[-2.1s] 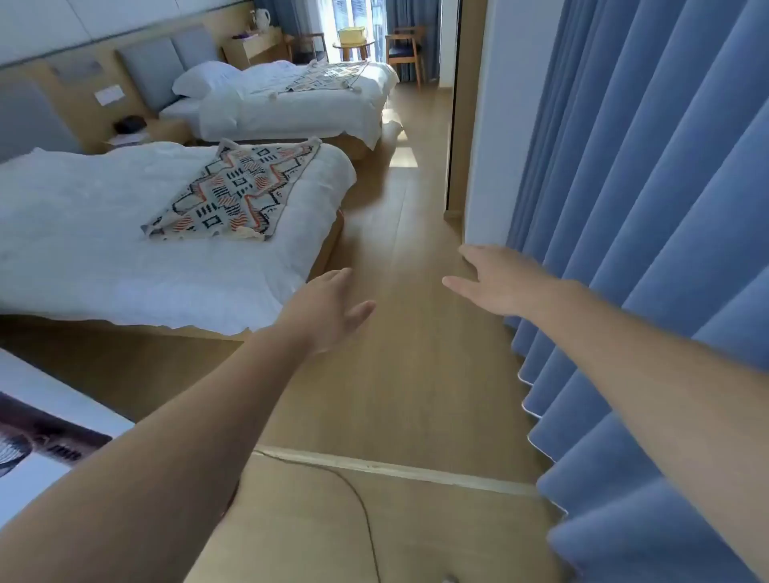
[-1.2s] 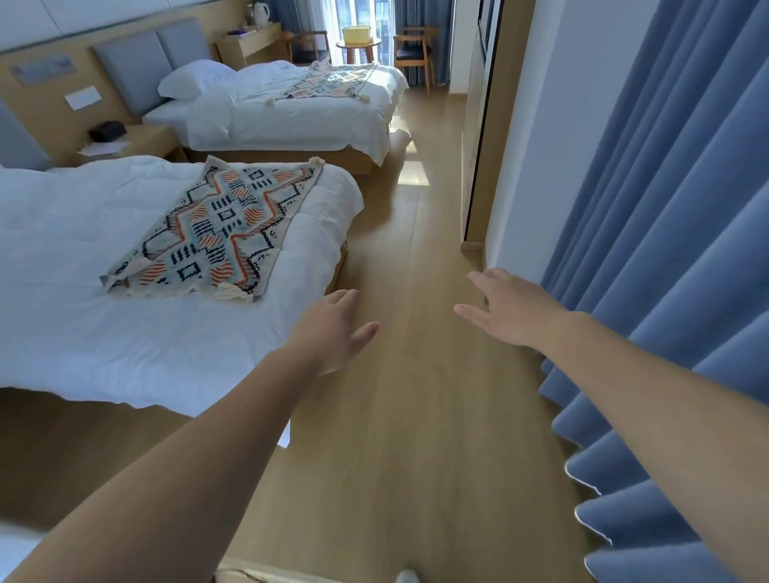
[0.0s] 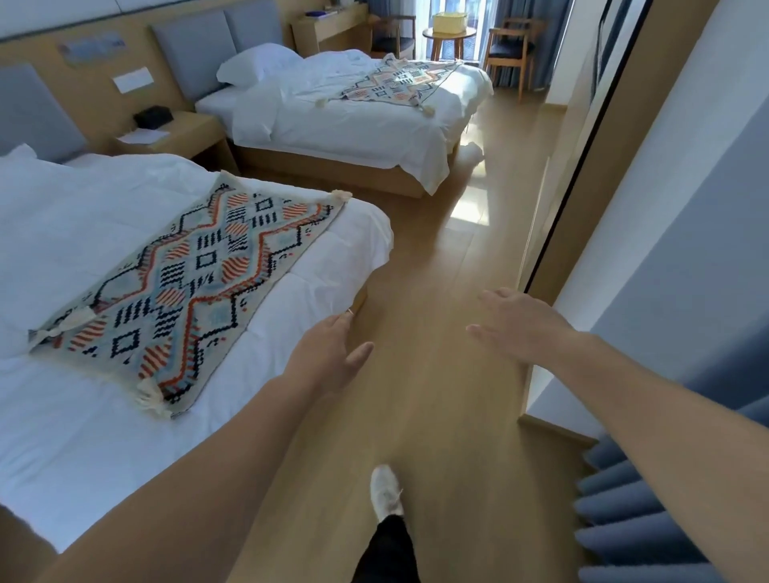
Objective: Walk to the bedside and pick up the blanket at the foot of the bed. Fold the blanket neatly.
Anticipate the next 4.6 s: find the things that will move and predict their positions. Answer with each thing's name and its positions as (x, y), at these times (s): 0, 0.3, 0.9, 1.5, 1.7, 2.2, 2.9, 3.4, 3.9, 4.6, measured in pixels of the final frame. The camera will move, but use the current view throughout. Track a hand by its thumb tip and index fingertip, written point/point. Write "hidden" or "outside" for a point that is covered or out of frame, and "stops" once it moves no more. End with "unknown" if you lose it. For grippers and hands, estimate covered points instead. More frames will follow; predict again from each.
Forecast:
left hand: (371, 337)/(349, 305) (367, 259)/(349, 241) (381, 179)/(366, 170) (390, 133)/(374, 134) (378, 126)/(365, 129) (341, 109)/(327, 112) (323, 106)/(310, 112) (290, 137)/(279, 145) (278, 165)/(269, 174) (305, 196)/(294, 203)
right hand: (467, 320)/(477, 293) (444, 243)/(453, 227) (427, 160)/(433, 156) (418, 112)/(417, 110) (404, 103)/(402, 101) (358, 88)/(353, 89) (320, 87)/(310, 90) (277, 115)/(265, 120) (258, 157)/(247, 165) (246, 186)/(240, 195)

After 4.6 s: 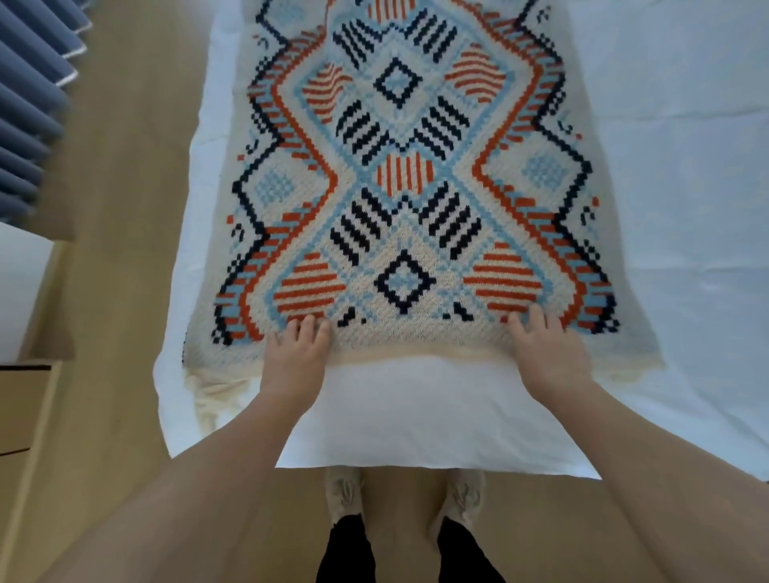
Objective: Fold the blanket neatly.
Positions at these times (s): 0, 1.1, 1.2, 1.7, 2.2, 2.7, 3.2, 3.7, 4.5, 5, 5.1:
patterned knit blanket with tassels: (404, 150) (390, 123) (391, 127) (392, 224) (368, 269) (393, 195) (395, 186) stops
left hand: (310, 360)/(322, 313) (272, 338)/(286, 337) (274, 347)/(288, 346) (239, 490)/(265, 481) (165, 557)/(178, 533) (191, 368)/(216, 346) (241, 270)/(251, 266) (300, 299)/(278, 265) (261, 338)/(285, 303) (247, 348)/(269, 312) (236, 349)/(257, 324)
right hand: (537, 356)/(518, 306) (559, 332)/(540, 333) (568, 339)/(549, 341) (645, 495)/(619, 487) (663, 566)/(655, 543) (652, 348)/(646, 340) (579, 243)/(576, 247) (538, 299)/(534, 260) (499, 341)/(483, 292) (561, 345)/(553, 305) (586, 359)/(577, 341)

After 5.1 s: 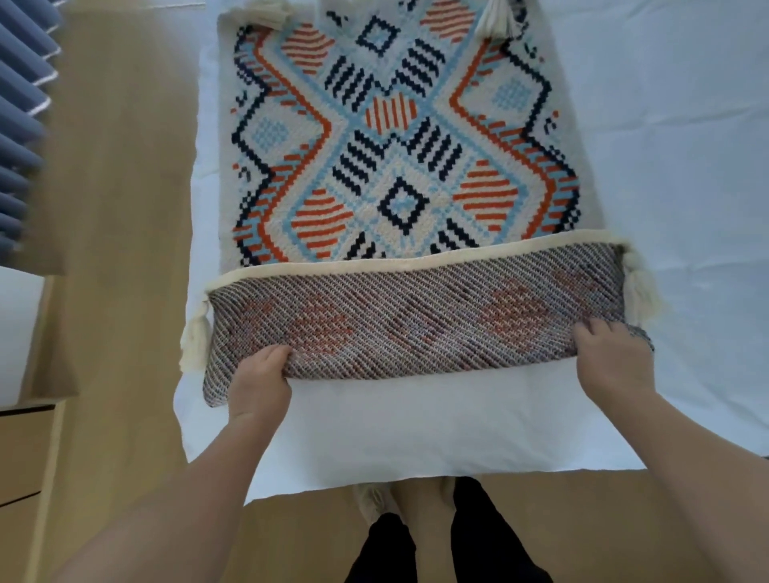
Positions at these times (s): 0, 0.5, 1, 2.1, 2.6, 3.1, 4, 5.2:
patterned knit blanket with tassels: (405, 210) (405, 138) (401, 114) (400, 130) (400, 146) (405, 179) (396, 137) (402, 172)
left hand: (267, 383)/(284, 355) (218, 267)/(237, 261) (232, 190)/(247, 178) (308, 251)/(324, 208) (296, 273)/(321, 239) (289, 303)/(308, 286) (345, 187)/(336, 155) (304, 265)/(328, 229)
right hand: (603, 364)/(591, 347) (656, 231)/(638, 224) (601, 130)/(587, 129) (529, 251)/(509, 218) (542, 245)/(514, 220) (567, 272)/(550, 270) (467, 167)/(464, 131) (516, 215)/(492, 197)

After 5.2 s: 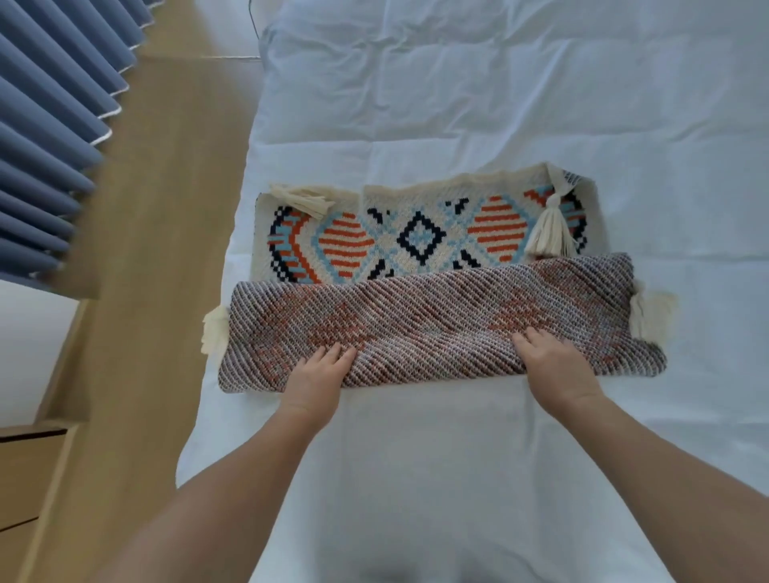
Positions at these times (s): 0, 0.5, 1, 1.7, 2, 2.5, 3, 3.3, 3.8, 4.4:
patterned knit blanket with tassels: (430, 291) (433, 308) (430, 258) (421, 261) (431, 261) (437, 260) (423, 252) (377, 252) (320, 251) (315, 263)
left hand: (322, 372)/(350, 335) (307, 363)/(329, 342) (325, 245)/(341, 212) (482, 300)/(482, 266) (579, 299)/(587, 257) (596, 271)/(598, 260) (539, 254)/(541, 208) (449, 254)/(427, 199) (287, 284)/(267, 225) (243, 290)/(239, 294)
right hand: (542, 353)/(519, 325) (572, 366)/(550, 351) (527, 218)/(516, 194) (578, 297)/(587, 285) (633, 305)/(632, 287) (656, 291)/(646, 283) (558, 187)/(558, 168) (424, 186)/(425, 161) (252, 221)/(276, 202) (279, 281)/(273, 265)

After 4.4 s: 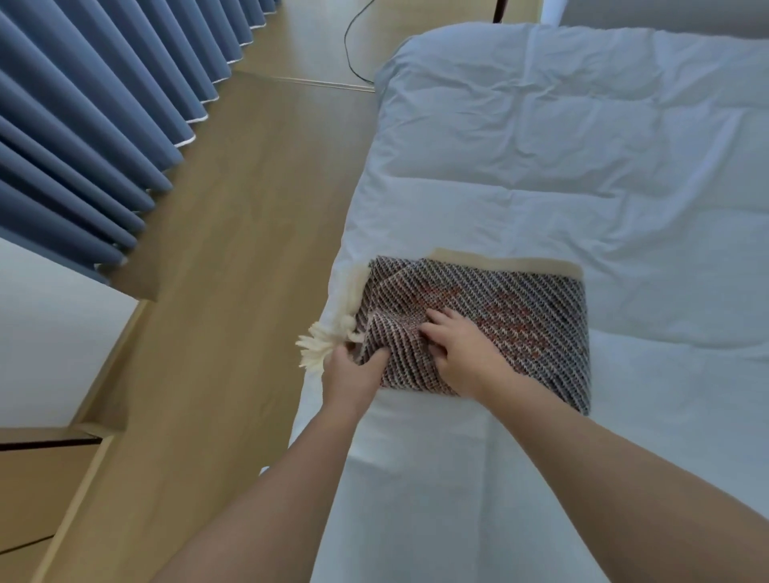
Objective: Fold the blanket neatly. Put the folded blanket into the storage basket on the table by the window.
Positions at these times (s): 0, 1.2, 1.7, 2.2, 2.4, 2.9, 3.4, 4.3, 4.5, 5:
patterned knit blanket with tassels: (475, 327) (458, 328) hidden hidden hidden hidden hidden hidden hidden hidden
left hand: (390, 347)/(370, 345) (313, 327)/(286, 316) unknown
right hand: (429, 342)/(416, 319) (574, 309)/(573, 275) unknown

